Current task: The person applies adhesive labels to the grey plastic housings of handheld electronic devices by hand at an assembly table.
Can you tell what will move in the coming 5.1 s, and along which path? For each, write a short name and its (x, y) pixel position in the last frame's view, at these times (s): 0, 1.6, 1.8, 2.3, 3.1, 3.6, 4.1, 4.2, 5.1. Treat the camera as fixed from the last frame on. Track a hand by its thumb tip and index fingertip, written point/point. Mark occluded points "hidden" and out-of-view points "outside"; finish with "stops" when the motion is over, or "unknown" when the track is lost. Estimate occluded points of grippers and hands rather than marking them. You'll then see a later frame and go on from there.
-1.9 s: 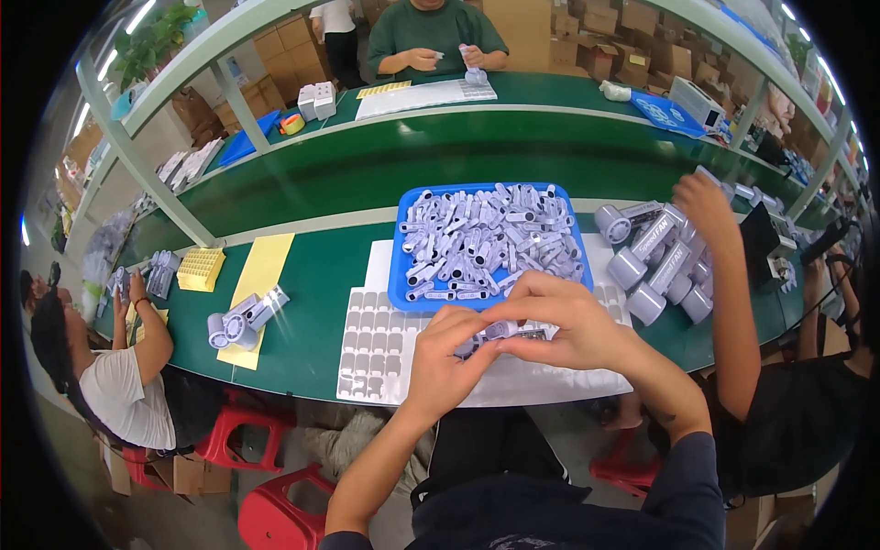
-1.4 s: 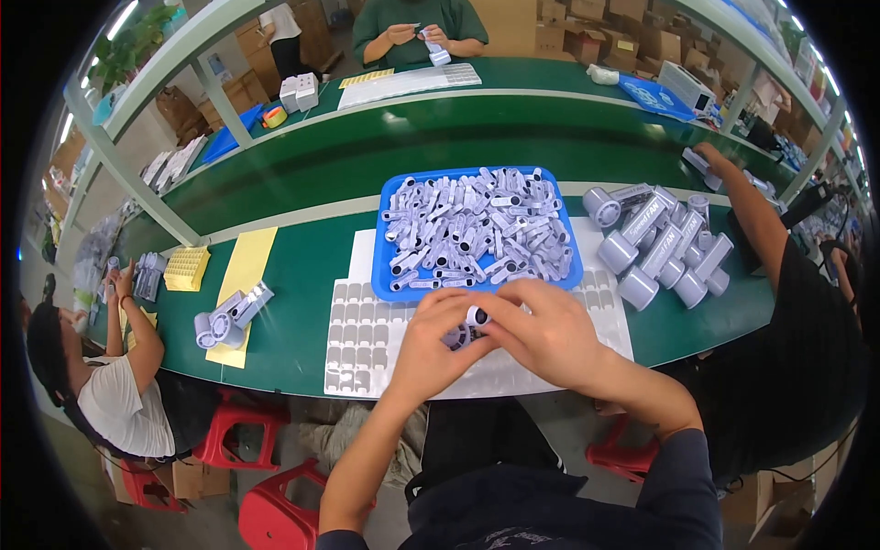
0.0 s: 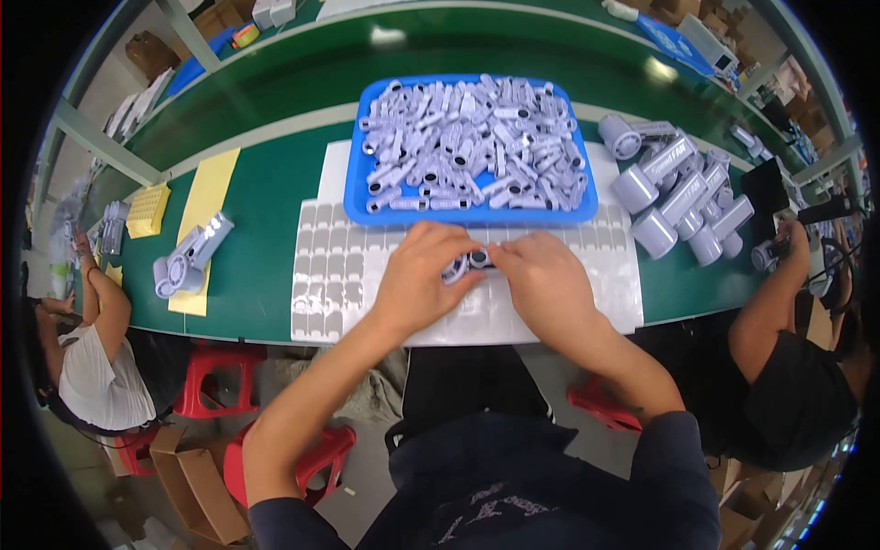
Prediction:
lavender handheld fan: (470, 264) (454, 344) (428, 354) (398, 132) (506, 21) (482, 16) stops
lavender handheld fan: (626, 136) (626, 136) (626, 136) (626, 136) hidden hidden (620, 139) (635, 111) (477, 276)
small lavender button panel with black lens: (481, 257) (494, 280) (496, 256) (499, 154) hidden hidden hidden hidden hidden
left hand: (477, 275)/(476, 246) (484, 293)/(477, 259) (486, 296)/(477, 260) (349, 161)/(329, 126) (321, 190)/(278, 181) (315, 190)/(277, 180) (295, 178)/(267, 164) (289, 168)/(261, 150) (483, 281)/(431, 238)
right hand: (506, 272)/(492, 258) (508, 293)/(497, 260) (517, 295)/(507, 260) (530, 170)/(516, 129) (512, 17)/(543, 5) (530, 67)/(527, 61) (615, 165)/(601, 118) (618, 134)/(619, 91) (494, 208)/(483, 195)

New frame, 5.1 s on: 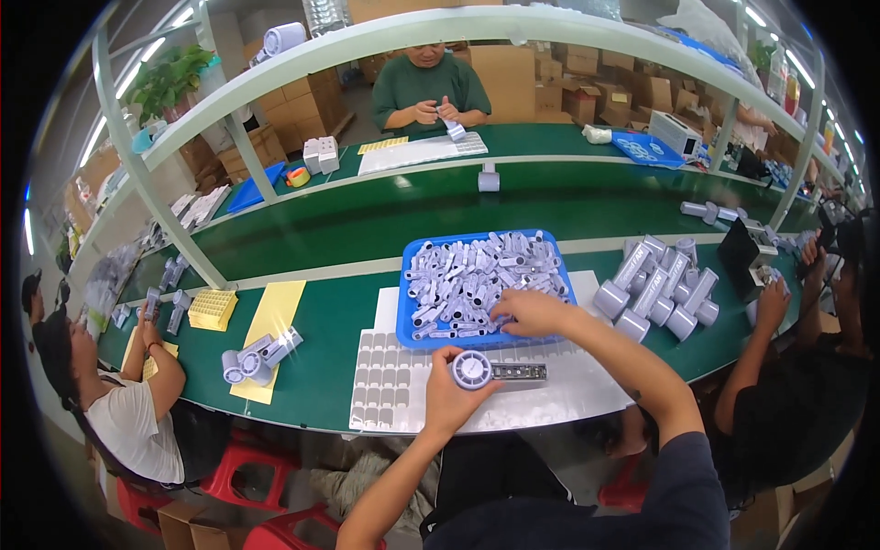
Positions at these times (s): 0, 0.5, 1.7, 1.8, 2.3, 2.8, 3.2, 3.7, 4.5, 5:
lavender handheld fan: (492, 371) (488, 366) (488, 367) (488, 368) (485, 369) (482, 366) (486, 366) (493, 389) (485, 390) (476, 307)
small lavender button panel with black lens: hidden (514, 304) (517, 362) (512, 366) (508, 372) (506, 368) (500, 367) (508, 391) (503, 387) (529, 319)
left hand: (500, 382)/(460, 353) (494, 383)/(468, 343) (502, 386)/(495, 346) (502, 390)/(498, 354) (503, 385)/(499, 364) (499, 382)/(497, 360) (495, 380)/(497, 359) (501, 396)/(497, 377) (498, 391)/(495, 368) (489, 330)/(473, 299)
right hand: (507, 329)/(498, 321) (511, 312)/(511, 307) (527, 368)/(523, 355) (523, 373)/(517, 360) (525, 377)/(513, 364) (529, 371)/(514, 361) (521, 369)/(513, 365) (520, 395)/(508, 369) (520, 392)/(507, 363) (506, 369)/(511, 300)

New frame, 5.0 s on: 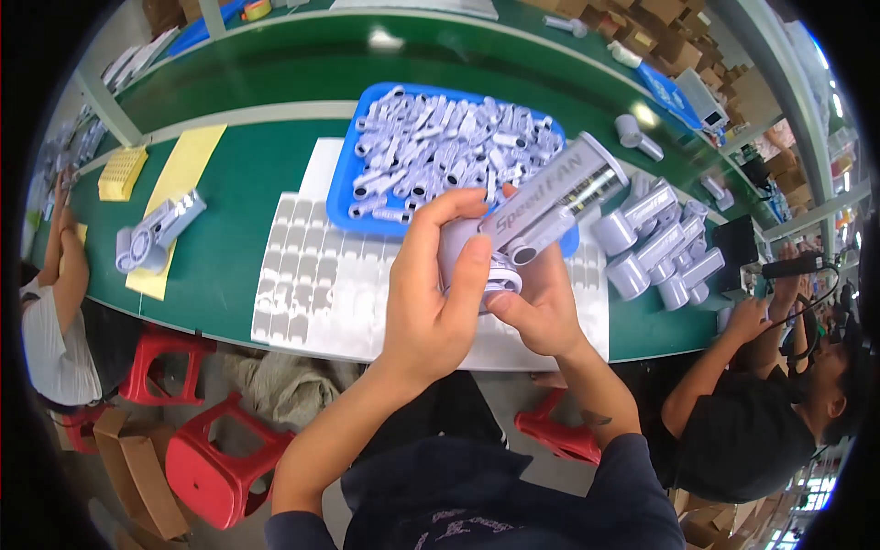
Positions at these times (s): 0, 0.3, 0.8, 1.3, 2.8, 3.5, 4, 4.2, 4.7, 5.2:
lavender handheld fan: (523, 223) (540, 60) (537, 46) (513, 55) stops
lavender handheld fan: (635, 136) (635, 136) (635, 136) (617, 126) (485, 288) stops
small lavender button panel with black lens: (539, 239) (535, 103) hidden hidden hidden hidden hidden hidden hidden hidden
left hand: (477, 241)/(460, 183) (299, 142)/(293, 133) (313, 175)/(285, 155) (317, 180)/(287, 157) (371, 240)/(376, 216) (306, 223)/(287, 192) (334, 225)/(310, 191) (320, 222)/(299, 190) (317, 229)/(302, 208) (302, 235)/(297, 227)
right hand: (484, 305)/(508, 198) (517, 141)/(520, 111) (523, 72)/(543, 82) (610, 107)/(606, 106) (491, 311)/(509, 278) (711, 331)/(643, 373) (711, 426)/(638, 454) (714, 437)/(640, 481) (742, 338)/(648, 412) outside/(535, 47)

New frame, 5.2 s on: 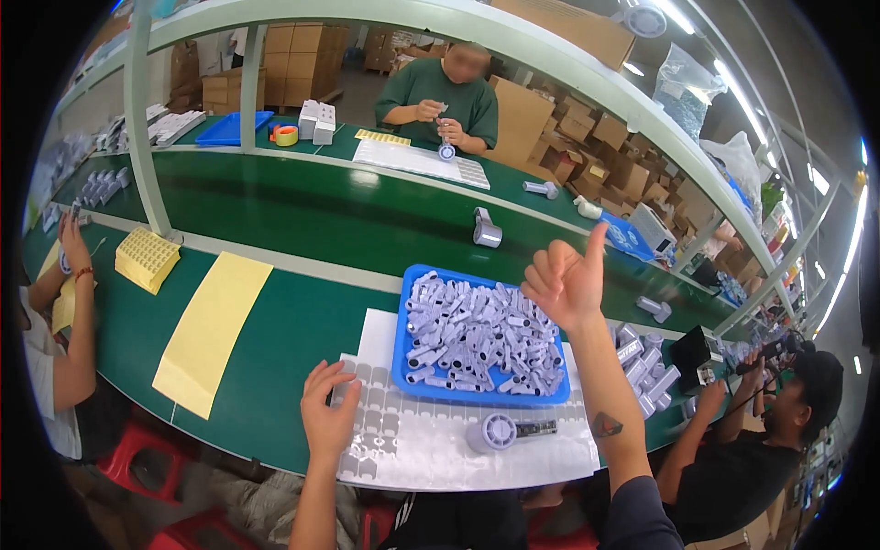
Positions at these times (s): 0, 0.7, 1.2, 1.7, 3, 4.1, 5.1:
small lavender button panel with black lens: hidden hidden (526, 351) (590, 414) (595, 461) (581, 445) (506, 433)
left hand: (356, 387)/(350, 379) (346, 385)/(343, 383) (349, 387)/(344, 382) (342, 398)/(333, 378) (365, 491)/(354, 439) (505, 449)/(517, 415) (489, 447)/(496, 425)
right hand: (604, 222)/(561, 272) (543, 366)/(531, 356) (527, 370)/(526, 364) (592, 408)/(583, 403) (578, 482)/(582, 439) (574, 456)/(573, 432) (516, 439)/(510, 427)

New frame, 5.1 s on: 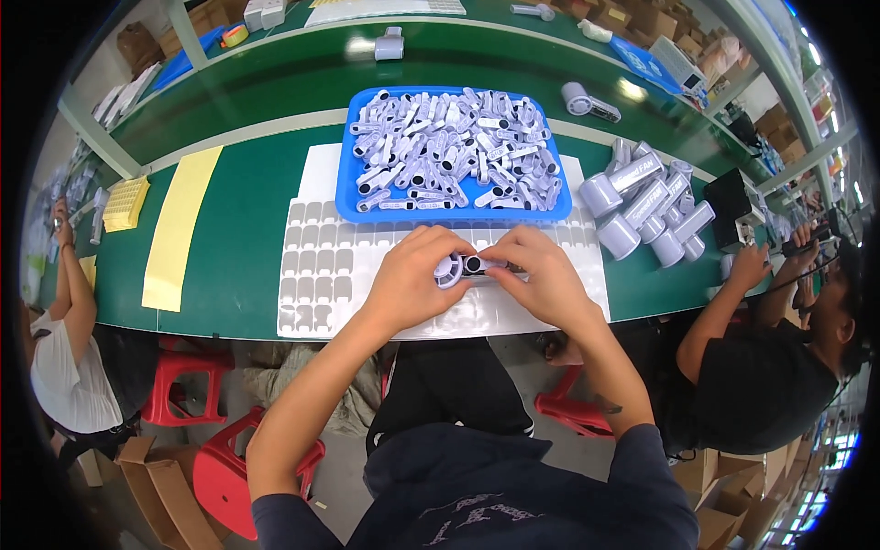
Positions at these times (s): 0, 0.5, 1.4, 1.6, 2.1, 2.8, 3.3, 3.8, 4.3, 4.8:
lavender handheld fan: (465, 269) (459, 272) (470, 297) (470, 300) (467, 295) (540, 334) (588, 296) (588, 308) (590, 314) (544, 374)
small lavender button panel with black lens: (481, 264) (469, 264) (474, 306) (473, 308) (497, 310) (543, 315) hidden hidden hidden (578, 357)
left hand: (463, 284)/(467, 254) (455, 283)/(465, 256) (457, 309)/(466, 275) (463, 311)/(466, 277) (475, 296)/(470, 262) (530, 367)/(518, 285) (534, 421)/(535, 389) (528, 389)/(527, 375) (523, 385)/(520, 376) (506, 394)/(521, 369)
right hand: (496, 273)/(486, 256) (496, 272)/(482, 259) (487, 311)/(479, 274) (489, 310)/(479, 276) (489, 291)/(481, 257) (593, 319)/(573, 262) (607, 301)/(615, 270) (616, 319)/(625, 283) (623, 321)/(630, 286) (606, 373)/(593, 307)

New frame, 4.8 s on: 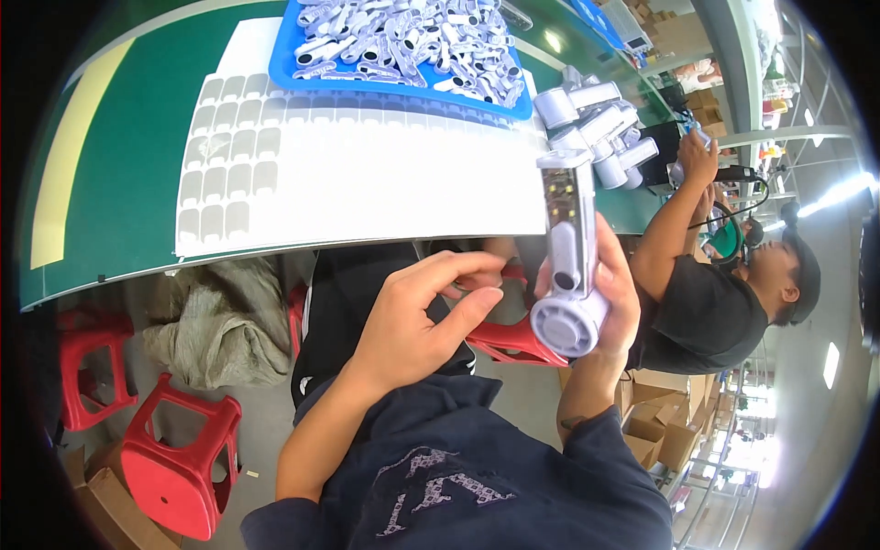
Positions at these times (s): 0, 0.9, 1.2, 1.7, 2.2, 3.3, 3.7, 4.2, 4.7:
lavender handheld fan: (569, 264) (479, 219) (535, 2) outside outside stops
lavender handheld fan: (493, 0) (493, 0) (493, 0) (493, 0) outside (403, 138) (443, 143) stops
small lavender button panel with black lens: (564, 257) (506, 235) (525, 61) hidden hidden hidden hidden hidden hidden
small lavender button panel with black lens: hidden hidden hidden hidden hidden (406, 52) (453, 46) (444, 151) (438, 153)
left hand: (491, 301)/(502, 270) (458, 227)/(406, 161) (287, 144)/(265, 89) (129, 182)/(120, 166) (131, 182)/(120, 166) (368, 185)/(358, 125) (401, 183)/(408, 128) (417, 173)/(423, 136) (417, 171)/(423, 133)
right hand: (606, 272)/(574, 205) (558, 215)/(442, 240) (565, 114)/(523, 71) outside (494, 22)/(481, 7) (407, 63)/(396, 45) (450, 56)/(443, 39) (452, 163)/(446, 142) (455, 160)/(449, 143)

